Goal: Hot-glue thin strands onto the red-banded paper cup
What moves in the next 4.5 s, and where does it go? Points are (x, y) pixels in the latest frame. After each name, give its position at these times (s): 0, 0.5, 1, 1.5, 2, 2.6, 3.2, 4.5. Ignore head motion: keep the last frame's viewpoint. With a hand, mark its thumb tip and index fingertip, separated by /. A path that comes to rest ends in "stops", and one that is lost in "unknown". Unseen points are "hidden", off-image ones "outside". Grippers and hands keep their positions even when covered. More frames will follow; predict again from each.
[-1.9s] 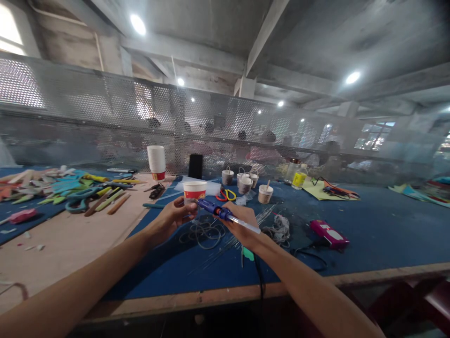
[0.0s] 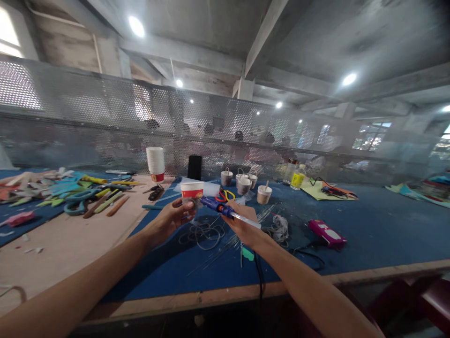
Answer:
blue hot glue gun: (221, 207) (222, 207) (223, 206) (223, 206) (223, 207) (223, 206) (233, 197) (235, 211)
right hand: (223, 213)/(224, 214) (224, 212)/(226, 213) (226, 212)/(228, 212) (226, 211)/(228, 212) (225, 212)/(226, 212) (223, 212)/(225, 211) (228, 202)/(232, 209) (203, 200)/(204, 207)

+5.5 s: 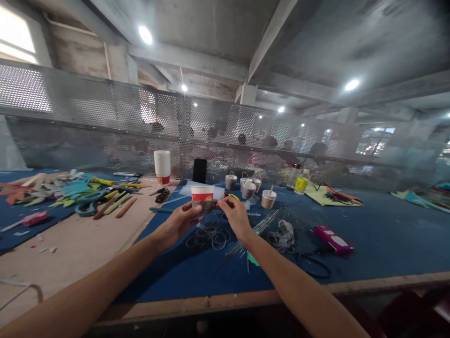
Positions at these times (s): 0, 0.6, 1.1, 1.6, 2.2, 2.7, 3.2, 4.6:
left hand: (202, 207)/(208, 201) (202, 208)/(209, 202) (202, 209)/(209, 203) (203, 210)/(210, 205) (203, 209)/(210, 205) (206, 209)/(206, 205) (211, 213)/(212, 207) (207, 210)/(211, 205)

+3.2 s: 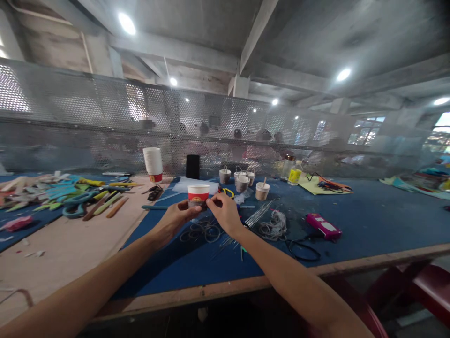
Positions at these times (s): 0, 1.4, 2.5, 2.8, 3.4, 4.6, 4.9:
red-banded paper cup: (198, 197) (197, 196) (187, 188) (190, 190) (190, 192) (195, 196) (196, 196)
blue hot glue gun: hidden hidden hidden (231, 209) (229, 187) (221, 206) (222, 208)
left hand: (203, 207)/(205, 201) (199, 204)/(203, 200) (191, 198)/(191, 197) (192, 199)/(191, 199) (196, 201)/(195, 198) (201, 205)/(198, 204) (201, 206)/(198, 204)
right hand: (208, 200)/(210, 206) (209, 198)/(210, 204) (221, 204)/(225, 205) (231, 212)/(239, 215) (232, 192)/(233, 196) (219, 213)/(225, 212) (218, 213)/(225, 213)

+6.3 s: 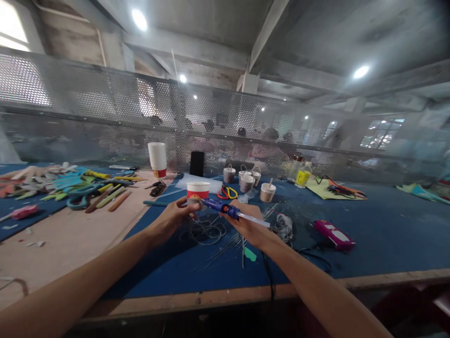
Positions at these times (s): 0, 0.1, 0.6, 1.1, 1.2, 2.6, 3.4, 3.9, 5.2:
blue hot glue gun: (224, 208) (224, 208) (223, 208) (224, 207) (224, 207) (227, 204) (240, 193) (234, 206) hidden
right hand: (223, 215)/(229, 214) (223, 214)/(229, 214) (224, 214)/(229, 213) (224, 214)/(230, 214) (225, 214)/(230, 213) (228, 211)/(233, 211) (235, 195)/(238, 201) (230, 208)/(241, 216) (212, 195)/(212, 201)

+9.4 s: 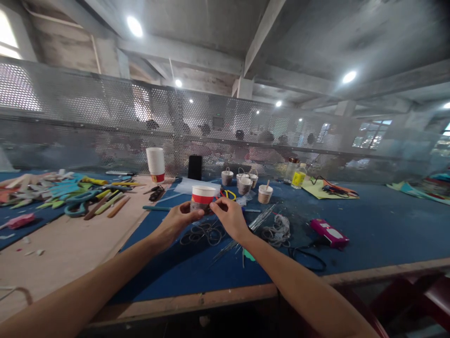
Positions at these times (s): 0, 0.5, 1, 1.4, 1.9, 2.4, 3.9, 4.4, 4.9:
red-banded paper cup: (203, 199) (203, 199) (203, 200) (203, 200) (202, 198) (200, 198) (193, 195) stops
blue hot glue gun: hidden hidden hidden hidden hidden hidden (235, 204) (230, 192) (220, 210)
left hand: (205, 211)/(208, 204) (204, 212)/(207, 204) (204, 212)/(208, 205) (204, 212)/(209, 206) (202, 209)/(207, 202) (201, 207)/(204, 200) (197, 207)/(192, 201) (197, 207)/(192, 202) (198, 208)/(195, 203)
right hand: (211, 204)/(212, 210) (212, 203)/(214, 209) (213, 203)/(214, 210) (213, 204)/(214, 210) (214, 201)/(211, 207) (209, 206)/(209, 209) (236, 207)/(243, 213) (226, 204)/(227, 205) (217, 218)/(221, 217)

